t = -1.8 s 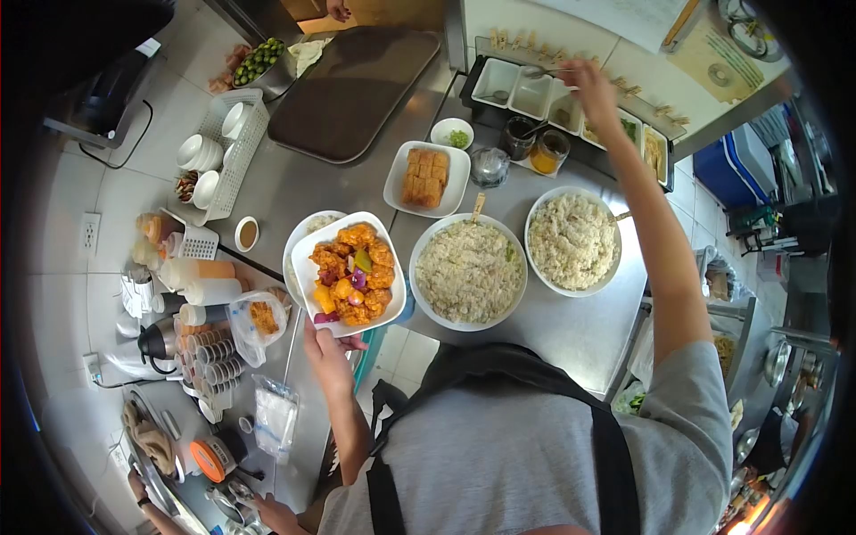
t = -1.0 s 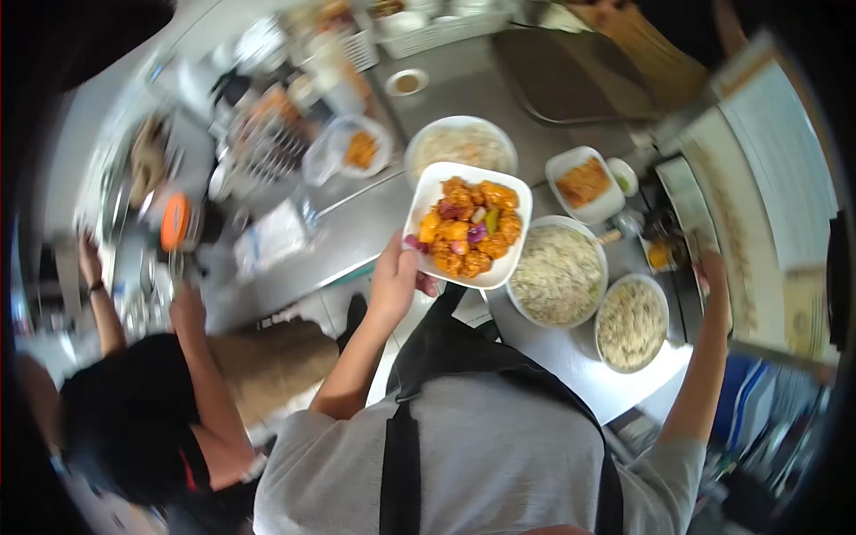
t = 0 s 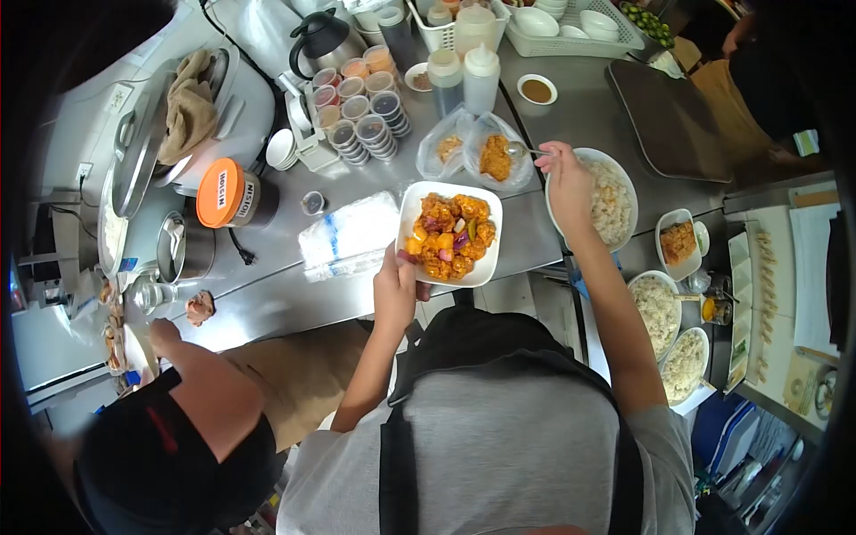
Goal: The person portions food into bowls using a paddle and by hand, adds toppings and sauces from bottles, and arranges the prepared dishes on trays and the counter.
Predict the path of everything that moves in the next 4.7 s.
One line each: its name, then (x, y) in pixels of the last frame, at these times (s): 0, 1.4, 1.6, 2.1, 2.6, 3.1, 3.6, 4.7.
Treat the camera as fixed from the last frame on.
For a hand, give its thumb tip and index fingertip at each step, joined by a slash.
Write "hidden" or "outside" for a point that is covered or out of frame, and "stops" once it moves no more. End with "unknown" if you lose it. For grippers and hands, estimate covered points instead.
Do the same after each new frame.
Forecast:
square white bowl of glazed meat: (449, 234) (425, 214) (422, 210) (450, 204) (455, 253) (458, 237) (456, 236) (430, 249)
metal spoon: (530, 150) (517, 158) (524, 154) (538, 174) (751, 284) hidden hidden hidden
blue cloth: (605, 277) (605, 277) (605, 277) (605, 277) (605, 277) (605, 277) (563, 287) hidden
left hand: (405, 264)/(406, 240) (378, 240)/(386, 221) (378, 238)/(384, 220) (400, 224)/(407, 217) (417, 281)/(423, 273) (460, 280)/(453, 270) (414, 248)/(404, 231) (388, 250)/(396, 237)
right hand: (553, 151)/(545, 148) (542, 154)/(531, 156) (563, 156)/(547, 157) (583, 195)/(569, 186) (757, 302)/(753, 293) (726, 240)/(727, 235) (566, 291)/(576, 286) (458, 214)/(464, 207)

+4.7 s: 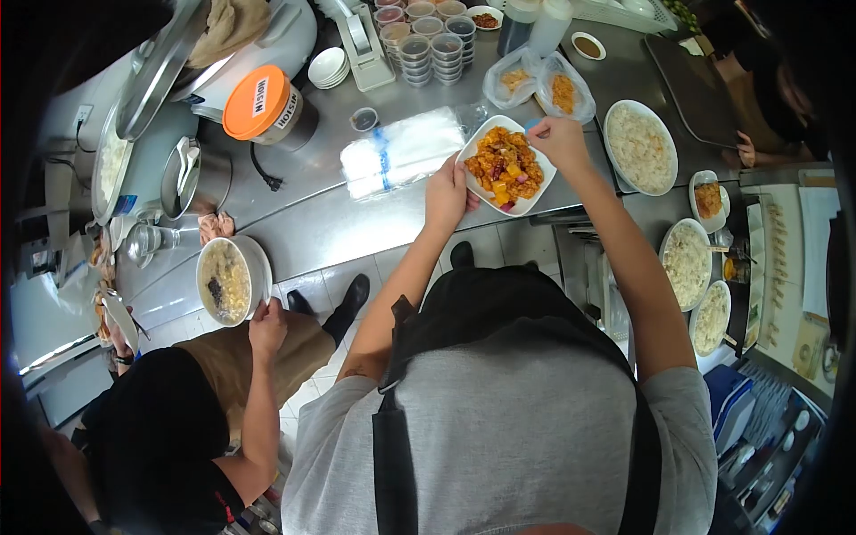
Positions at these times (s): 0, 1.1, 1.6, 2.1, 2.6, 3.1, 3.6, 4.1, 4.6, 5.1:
square white bowl of glazed meat: (506, 166) (512, 166) (512, 171) (559, 186) (561, 135) (695, 116) (707, 99) (698, 70) stops
blue cloth: hidden (569, 183) (553, 208) (534, 247) (522, 191) stops
large bowl of vegetable fried rice: (686, 265) (686, 265) (686, 265) (686, 265) (686, 265) (686, 265) (689, 267) (723, 273) (738, 135) (726, 121)
wooden clothespin: (718, 249) (718, 249) (718, 249) (718, 249) (718, 249) (718, 249) (718, 249) (749, 252) (757, 131) (747, 127)
left hand: (463, 163)/(467, 153) (480, 190)/(484, 181) (483, 196)/(483, 193) (510, 205)/(516, 196) (519, 157)/(519, 155) (665, 121)/(663, 120) (695, 94)/(690, 101) (698, 75)/(693, 81) (649, 106)/(634, 84) (610, 144)/(599, 121)
right hand: (530, 137)/(535, 132) (580, 176)/(582, 173) (558, 209)/(560, 193) (553, 185)/(524, 175) (615, 241)/(611, 244) (676, 334)/(672, 322) (688, 305)/(681, 295) (726, 319)/(716, 316) (742, 164)/(734, 158) (726, 140)/(722, 131)

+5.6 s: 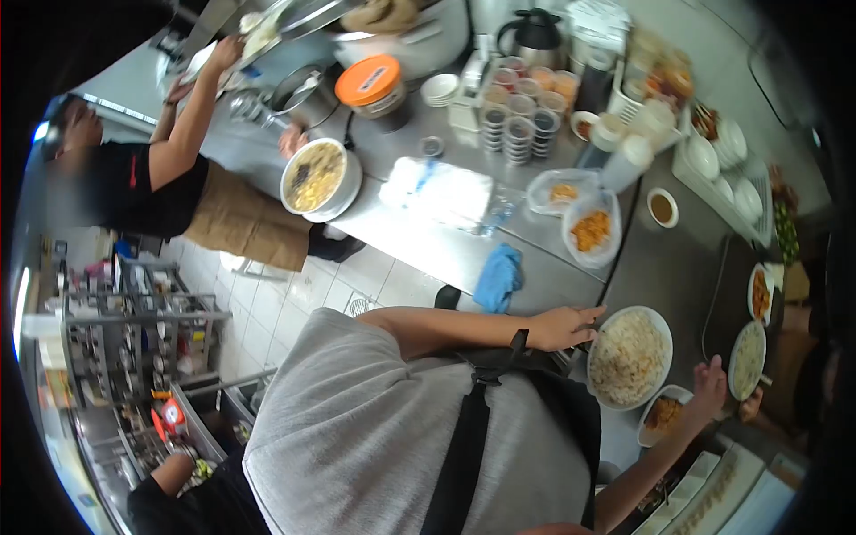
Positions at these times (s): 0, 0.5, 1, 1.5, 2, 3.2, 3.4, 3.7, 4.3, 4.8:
white soup bowl with underplate: (320, 179) (320, 179) (324, 180) (319, 177) (414, 192) (699, 283) (695, 285) stops
small dish of red chili condiment: (588, 129) (588, 129) (588, 129) (588, 129) (588, 129) (588, 129) (588, 129) (588, 129) (598, 109) (607, 89)
left hand: (590, 331)/(606, 307) (251, 191)/(259, 182) (283, 170)/(298, 165) (272, 165)/(289, 159) (353, 146)/(378, 144) (696, 234)/(701, 231) (691, 239)/(695, 236) (694, 254)/(702, 245) (579, 127)/(595, 118) (597, 103)/(631, 87)
right hand: (715, 364)/(710, 357) (360, 204)/(359, 203) (355, 167)/(362, 167) (352, 162)/(362, 160) (474, 203)/(478, 196) (728, 320)/(724, 308) (723, 320)/(718, 308) (720, 331)/(715, 323) (690, 423)/(698, 416) (683, 469)/(687, 467)

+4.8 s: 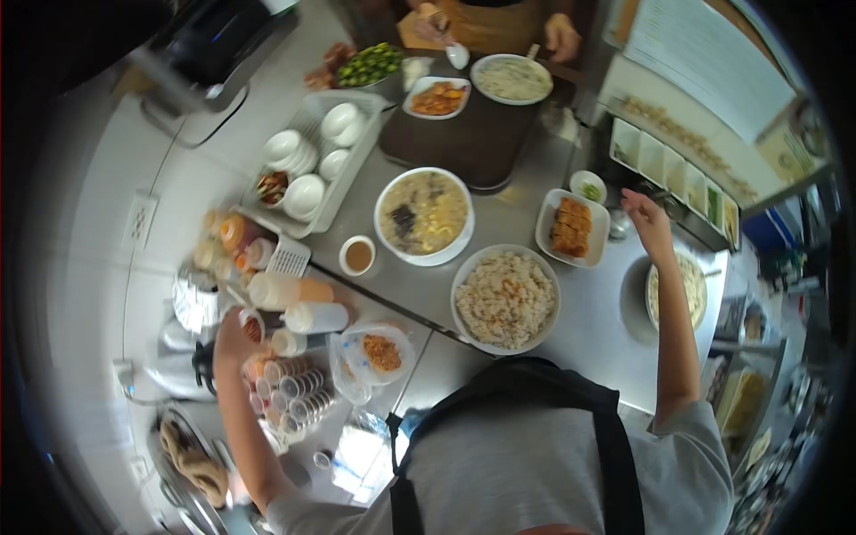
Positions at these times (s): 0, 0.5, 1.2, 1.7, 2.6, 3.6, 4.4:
small dish of red chili condiment: (249, 326) (376, 163) (472, 138) (464, 141) stops
left hand: (262, 348)/(241, 308) (392, 187)/(381, 132) (490, 151)/(474, 106) (414, 261)/(383, 228) (343, 331)/(324, 314) (338, 352)/(329, 336) (355, 391)/(336, 383)
right hand: (629, 204)/(627, 193) (606, 169)/(604, 166) (595, 191)/(589, 189) (590, 187)/(587, 179) (427, 189)/(419, 187) (416, 198)/(409, 198) (339, 390)/(333, 386)

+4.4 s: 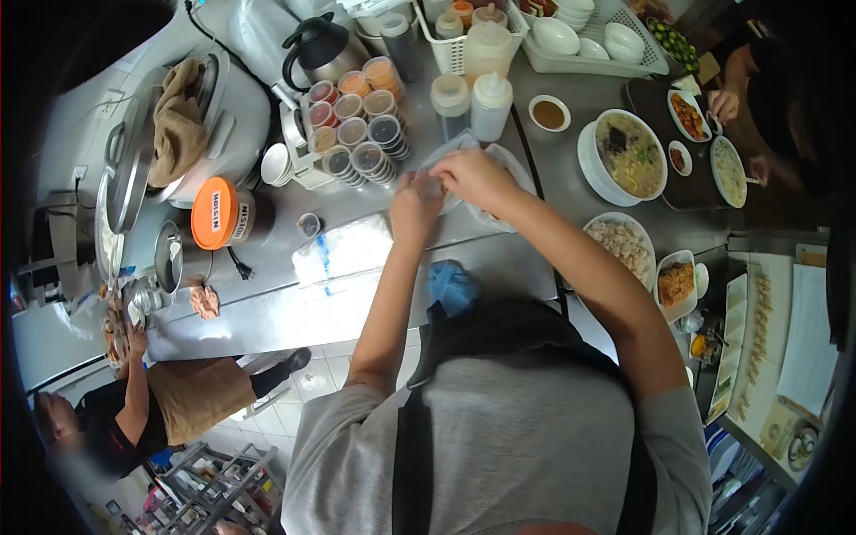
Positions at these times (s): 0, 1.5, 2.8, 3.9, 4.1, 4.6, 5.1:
white soup bowl with underplate: (625, 156) (625, 156) (621, 156) (661, 143) (670, 141) (685, 136) (733, 157)
left hand: (438, 197)/(428, 172) (424, 198)/(411, 165) (584, 174)/(574, 154) (642, 151)/(637, 131) (655, 148)/(650, 130) (675, 147)/(670, 131) (704, 225)/(700, 221)
right hand: (442, 180)/(438, 171) (565, 136)/(556, 125) (614, 494)/(624, 501) (611, 476)/(613, 476) (600, 480)/(596, 483) (581, 496)/(579, 501) (607, 484)/(595, 491)

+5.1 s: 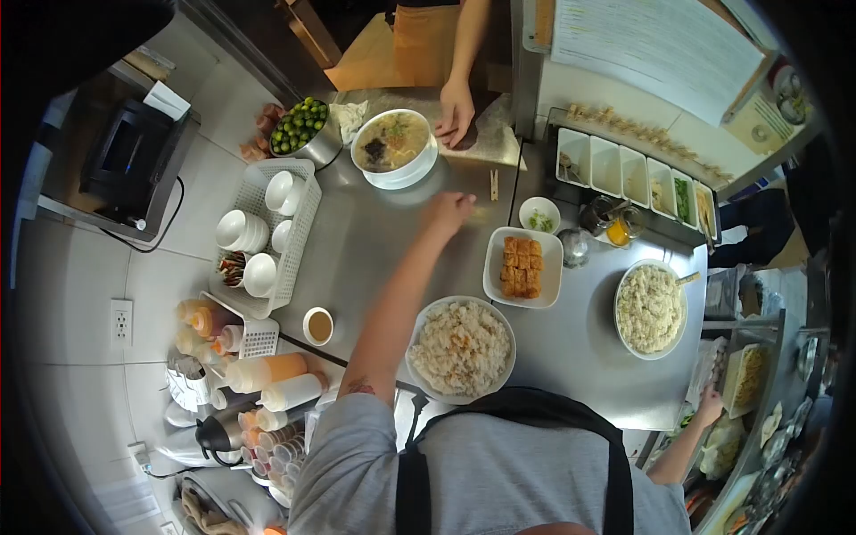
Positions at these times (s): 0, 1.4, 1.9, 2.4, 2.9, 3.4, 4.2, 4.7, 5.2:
wooden clothespin: (494, 185) (566, 105) hidden hidden hidden hidden hidden hidden hidden
paper order ticket: hidden hidden hidden hidden (600, 372) (580, 368) stops
left hand: (469, 201)/(466, 199) (558, 98)/(560, 91) (543, 97)/(549, 84) unknown
right hand: (707, 382)/(706, 395) (676, 402)/(676, 398) (686, 382)/(688, 381) unknown

